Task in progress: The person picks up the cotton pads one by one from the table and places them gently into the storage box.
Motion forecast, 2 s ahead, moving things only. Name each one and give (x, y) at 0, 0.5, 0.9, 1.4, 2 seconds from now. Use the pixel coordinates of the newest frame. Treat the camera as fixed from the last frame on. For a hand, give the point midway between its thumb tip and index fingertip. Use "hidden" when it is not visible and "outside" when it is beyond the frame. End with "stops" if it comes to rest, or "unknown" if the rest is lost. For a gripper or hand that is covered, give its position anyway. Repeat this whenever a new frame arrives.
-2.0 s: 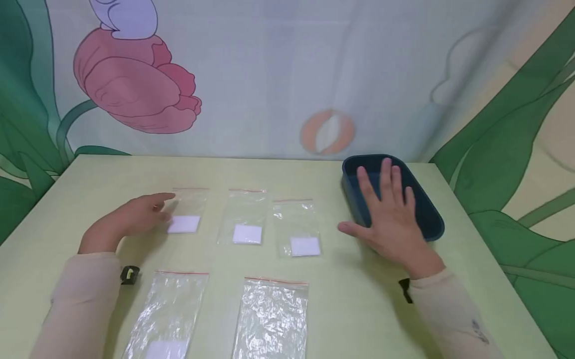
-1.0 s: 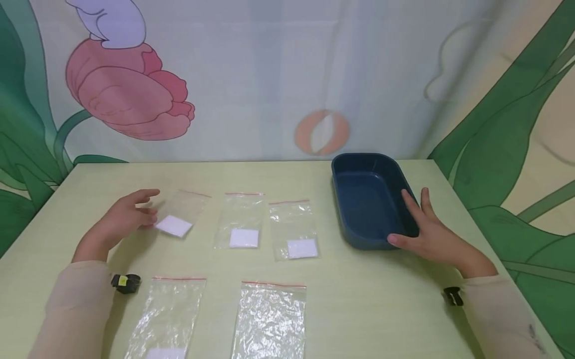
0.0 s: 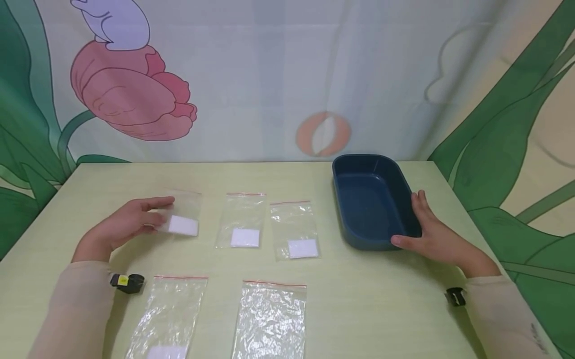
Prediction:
small zip bag with white cotton pad: (184, 214) (185, 204) (178, 200) (182, 200) (216, 190)
left hand: (181, 207) (184, 199) (183, 193) (180, 192) (209, 177)

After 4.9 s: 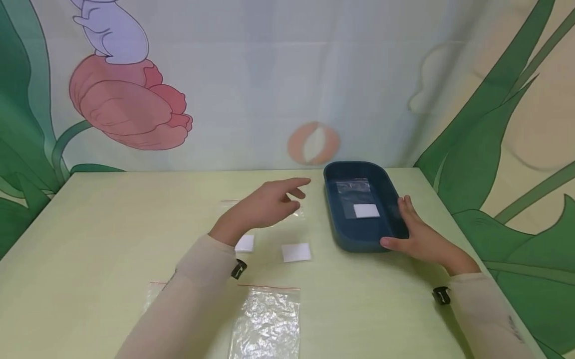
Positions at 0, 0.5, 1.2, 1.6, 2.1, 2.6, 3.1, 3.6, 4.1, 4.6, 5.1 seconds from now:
small zip bag with white cotton pad: (236, 229) (236, 229) (234, 227) (227, 222) (198, 220) (194, 221) (194, 223) (200, 213) (200, 200) (207, 200) (210, 205)
left hand: (304, 190) (233, 227) (219, 226) (214, 217) (186, 213) (194, 208) (200, 204) (199, 196) (193, 185) (200, 187) (202, 191)

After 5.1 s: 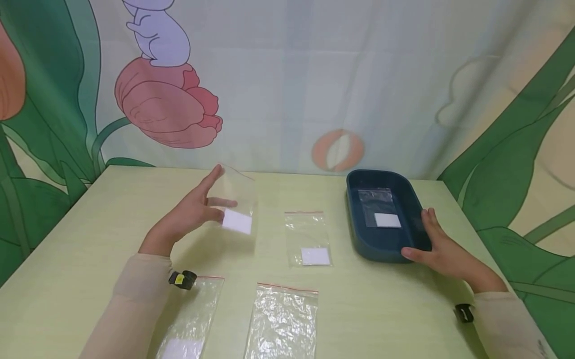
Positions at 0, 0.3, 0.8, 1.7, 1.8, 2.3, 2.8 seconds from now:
small zip bag with white cotton pad: (237, 202) (237, 204) (240, 203) (312, 191) (320, 191) (362, 197) (384, 205)
left hand: (229, 189) (230, 191) (235, 190) (298, 178) (305, 178) (347, 183) (369, 181)

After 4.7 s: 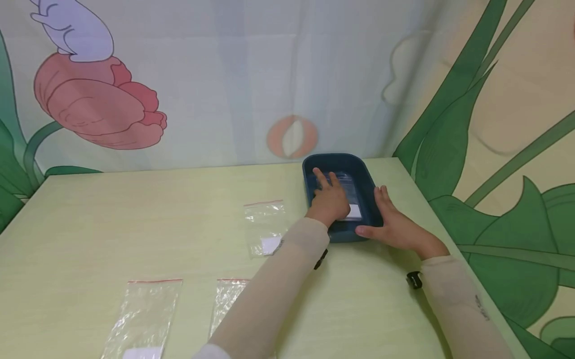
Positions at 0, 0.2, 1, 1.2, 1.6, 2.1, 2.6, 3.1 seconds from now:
left hand: (334, 188) (334, 188) (337, 186) (338, 186) (346, 196) (345, 197) (338, 199) (282, 189)

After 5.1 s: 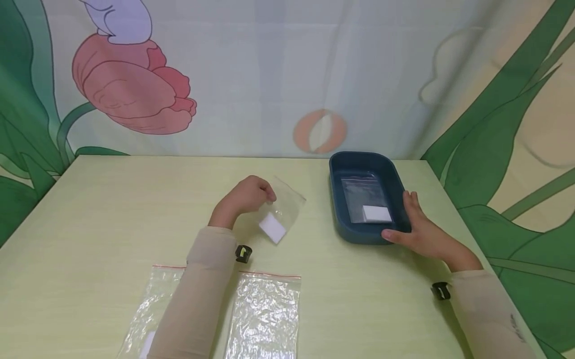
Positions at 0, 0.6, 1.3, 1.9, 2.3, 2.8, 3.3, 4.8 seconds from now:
small zip bag with white cotton pad: (280, 211) (283, 198) (289, 200) (290, 204) (295, 199) (297, 193) (311, 185) (372, 194)
left hand: (270, 196) (271, 193) (280, 202) (284, 196) (289, 190) (291, 180) (299, 175) (364, 181)

